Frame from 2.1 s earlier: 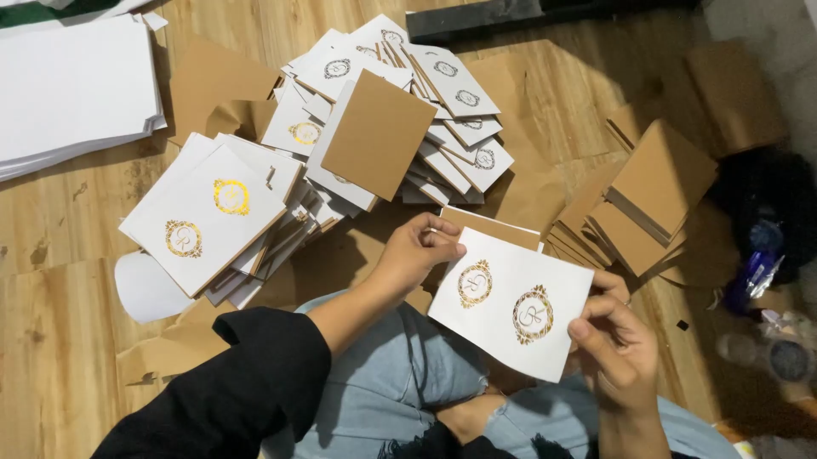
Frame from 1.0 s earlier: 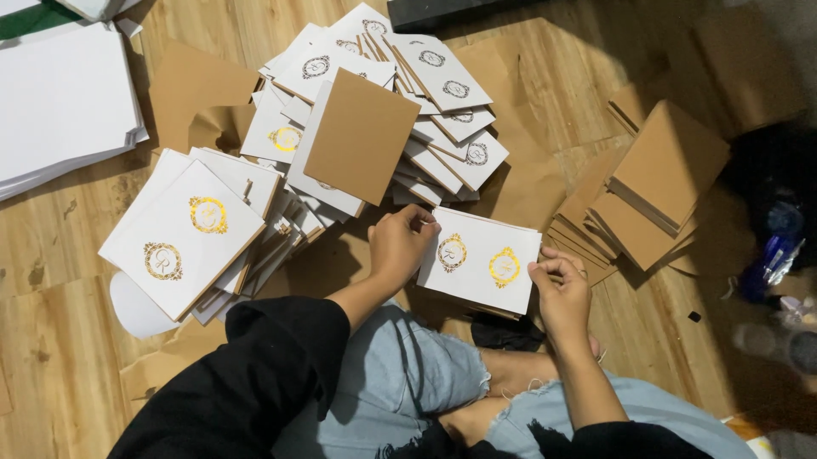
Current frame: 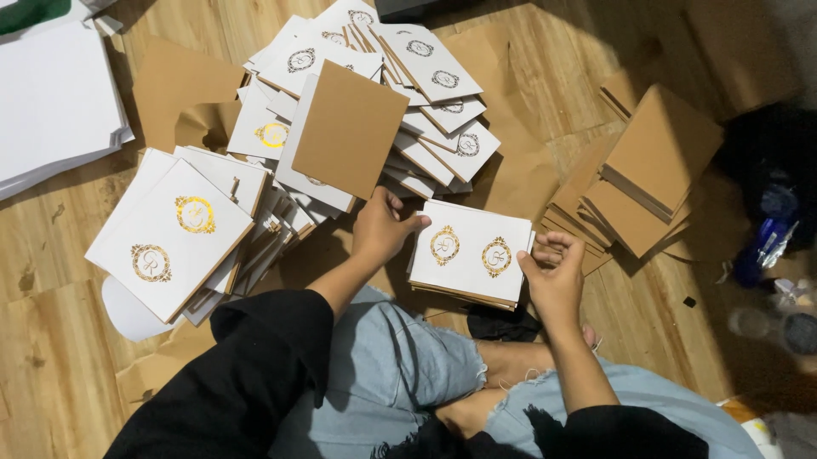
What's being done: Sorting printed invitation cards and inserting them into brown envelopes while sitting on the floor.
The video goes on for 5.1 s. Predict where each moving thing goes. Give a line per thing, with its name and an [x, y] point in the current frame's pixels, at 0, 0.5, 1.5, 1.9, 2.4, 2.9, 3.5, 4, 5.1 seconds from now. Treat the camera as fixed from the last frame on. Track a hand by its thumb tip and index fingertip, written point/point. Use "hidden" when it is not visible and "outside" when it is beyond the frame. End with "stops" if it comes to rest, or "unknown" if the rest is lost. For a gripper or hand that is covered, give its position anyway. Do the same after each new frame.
curled white sheet with two gold monograms: [130, 312] [130, 312] [130, 312] [130, 312] [105, 317] [208, 330] [493, 278] [524, 286] [476, 261]
brown cardboard piece: [664, 148] [664, 148] [664, 148] [664, 154] [527, 210] [457, 339] stops
left hand: [425, 221]/[397, 209] [474, 247]/[476, 204] [193, 374]/[163, 336] [120, 330]/[93, 331] [55, 324]/[35, 334] [93, 219]/[69, 247] [460, 234]/[438, 196] [446, 240]/[390, 180] [437, 229]/[434, 220]
right hand: [519, 256]/[552, 239] [494, 257]/[524, 217] [563, 160]/[608, 148] [605, 176]/[716, 166] [525, 275]/[603, 174] [508, 330]/[534, 294] [500, 294]/[523, 307] [630, 318]/[632, 327] [534, 272]/[533, 278]

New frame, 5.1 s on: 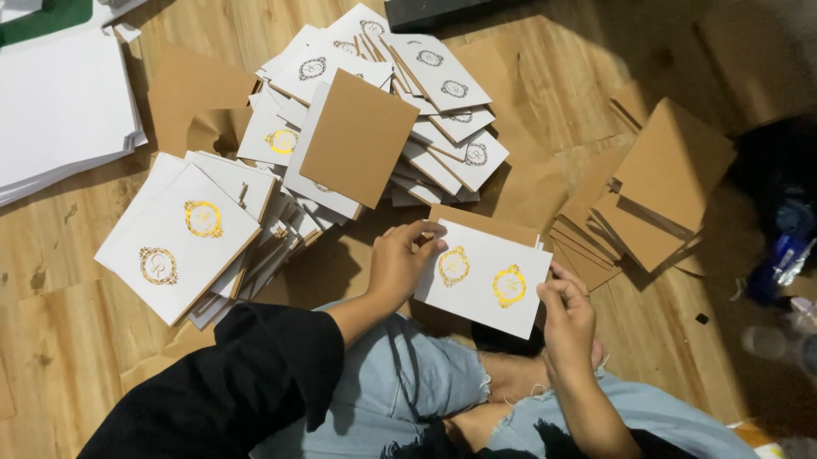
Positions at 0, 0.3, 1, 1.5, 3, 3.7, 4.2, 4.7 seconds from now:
curled white sheet with two gold monograms: [483, 277] [478, 259] [477, 255] [477, 256] [467, 306] stops
black cloth: [506, 339] [506, 339] [506, 339] [506, 339] [512, 341] [529, 298] [534, 311] [456, 260]
left hand: [443, 243]/[441, 233] [439, 230]/[437, 218] [436, 228]/[433, 214] [435, 229]/[433, 216] [499, 340]/[499, 327] [477, 319]/[483, 293] [484, 351]/[494, 320] [433, 214]/[450, 201]
right hand: [541, 288]/[540, 294] [534, 273]/[534, 278] [530, 268]/[533, 271] [528, 266]/[534, 271] [531, 351]/[530, 334] [610, 335]/[564, 284] [565, 350]/[561, 301] [449, 283]/[449, 254]

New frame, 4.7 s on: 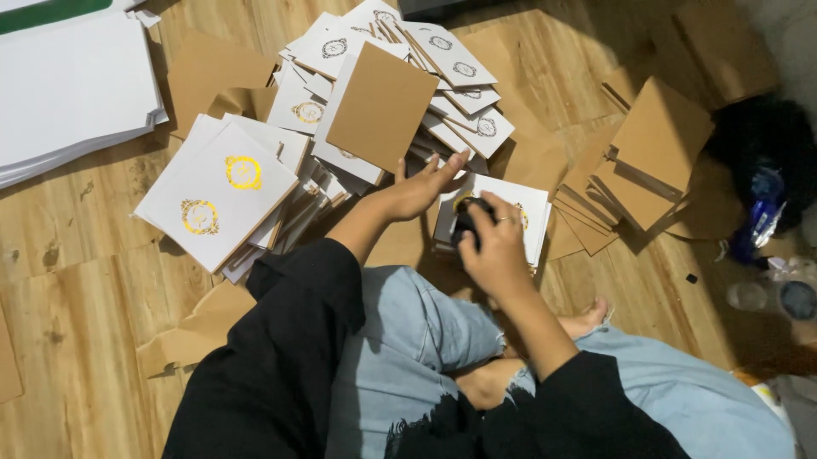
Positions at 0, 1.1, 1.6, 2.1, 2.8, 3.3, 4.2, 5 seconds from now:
black cloth: [470, 221] [441, 218] [438, 214] [460, 198] [523, 210] [553, 239] [559, 252] [559, 252]
left hand: [463, 155]/[469, 156] [413, 129]/[431, 156] [401, 122]/[426, 153] [414, 127]/[462, 168] [494, 204]/[479, 177] [447, 160]/[461, 154] [470, 175]/[453, 159] [485, 183]/[479, 180]
right hand: [467, 237]/[468, 208] [427, 245]/[423, 226] [431, 233]/[425, 221] [444, 225]/[437, 209] [511, 207]/[515, 186] [560, 217]/[560, 214] [546, 218]/[562, 200] [572, 215]/[573, 223]

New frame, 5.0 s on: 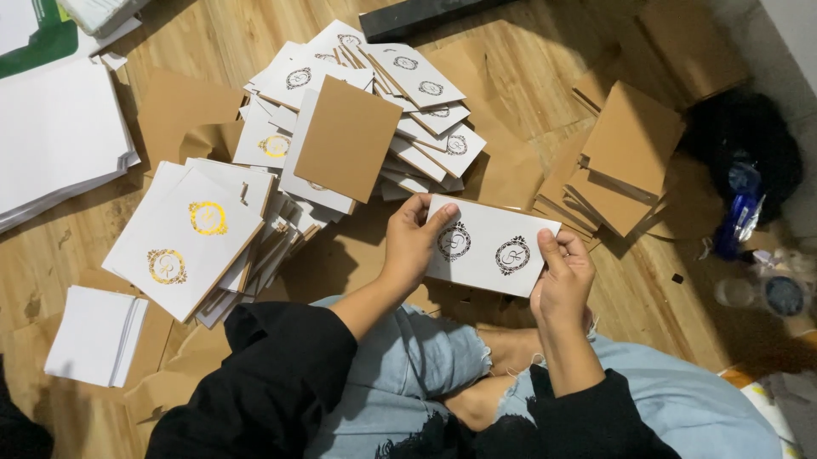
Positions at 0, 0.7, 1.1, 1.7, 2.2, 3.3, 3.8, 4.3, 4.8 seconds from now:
curled white sheet with two gold monograms: [486, 247] [492, 250] [493, 249] [514, 242] [487, 242] [467, 239] hidden hidden hidden
brown cardboard piece: [632, 136] [632, 136] [632, 136] [632, 136] [632, 136] [644, 135] [511, 251] [472, 242] [469, 244]
left hand: [456, 206]/[451, 203] [464, 212]/[459, 211] [458, 208]/[458, 209] [452, 204]/[470, 216] [441, 224]/[438, 219] [411, 221]/[414, 213] [452, 206]/[450, 203] [432, 219]/[419, 209] [425, 220]/[418, 207]
right hand: [548, 231]/[549, 238] [556, 228]/[554, 239] [558, 226]/[556, 240] [576, 223]/[569, 233] [555, 226]/[544, 227] [651, 172]/[676, 179] [574, 224]/[592, 220] [509, 236]/[539, 210] [507, 245]/[530, 216]

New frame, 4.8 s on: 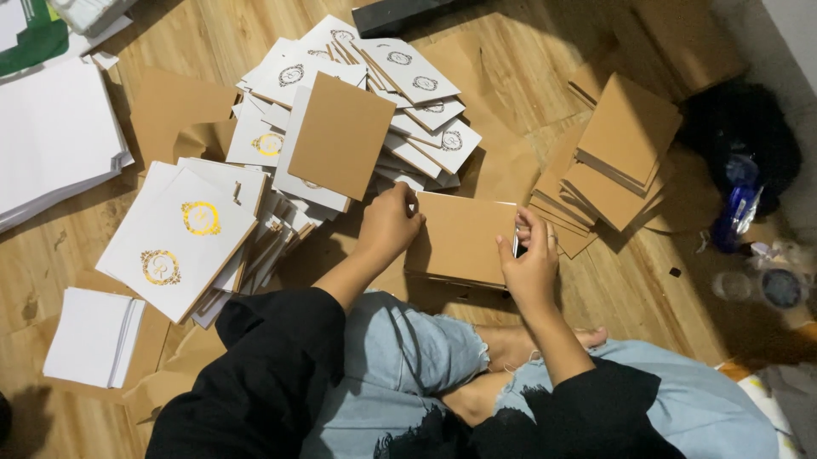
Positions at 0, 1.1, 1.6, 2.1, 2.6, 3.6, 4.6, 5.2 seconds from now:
black cloth: [521, 249] [521, 249] [529, 235] [527, 257] [516, 338] [545, 325] [517, 246] [531, 274]
left hand: [418, 215]/[411, 202] [447, 243]/[418, 188] [477, 275]/[475, 211] [479, 272]/[472, 211] [479, 265]/[473, 209] [381, 242]/[387, 212] [425, 269]/[437, 208] [423, 270]/[434, 210]
right hand: [500, 239]/[523, 210] [535, 237]/[535, 220] [533, 220]/[536, 201] [520, 262]/[516, 244] [531, 295]/[523, 283] [552, 229]/[558, 218] [519, 237]/[521, 233] [585, 141]/[642, 151]

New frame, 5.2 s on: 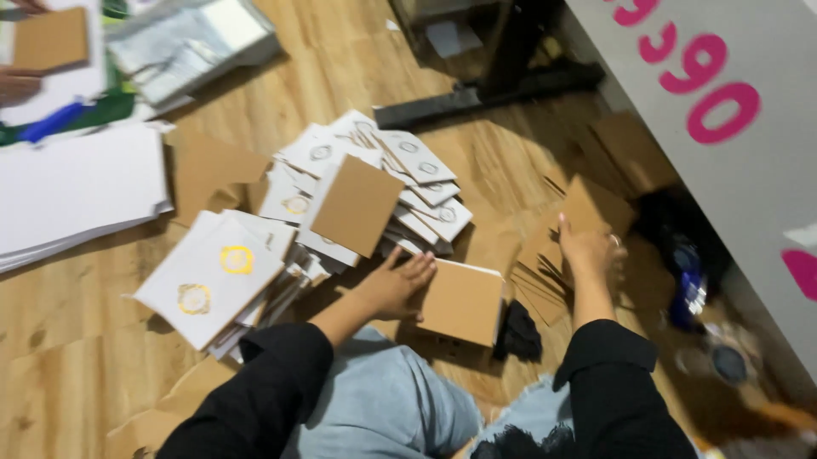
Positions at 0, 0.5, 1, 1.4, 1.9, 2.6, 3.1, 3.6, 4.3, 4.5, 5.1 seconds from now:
brown cardboard piece: [460, 302] [460, 302] [460, 302] [460, 302] [460, 302] [460, 302] [460, 300] [463, 289] [554, 229] [583, 228] [580, 230]
brown cardboard piece: [356, 207] [356, 207] [364, 203] [347, 174] [474, 303] [575, 224] [575, 224] [575, 224] [575, 224] hidden hidden
white monogrammed card on brown backing: [310, 236] [310, 236] [310, 236] [310, 236] [310, 236] [310, 236] [310, 236] [310, 236] [340, 209] [344, 208] [396, 214]
left hand: [423, 321]/[435, 269] [425, 311]/[436, 265] [376, 251]/[342, 192] [327, 204]/[331, 183] [450, 264]/[442, 248] [441, 286]/[412, 261] [418, 335]/[452, 263] [446, 317]/[454, 232] [400, 238]/[375, 199] [377, 249]/[343, 193] [403, 275]/[371, 194]
right hand: [559, 221]/[604, 233] [553, 236]/[614, 234] [540, 251]/[573, 234] [492, 320]/[497, 281] [517, 300]/[522, 280] [591, 261]/[631, 268] [470, 349]/[477, 269] [473, 348]/[484, 260] [557, 276]/[572, 230] [576, 249]/[632, 233] [519, 264]/[515, 249]

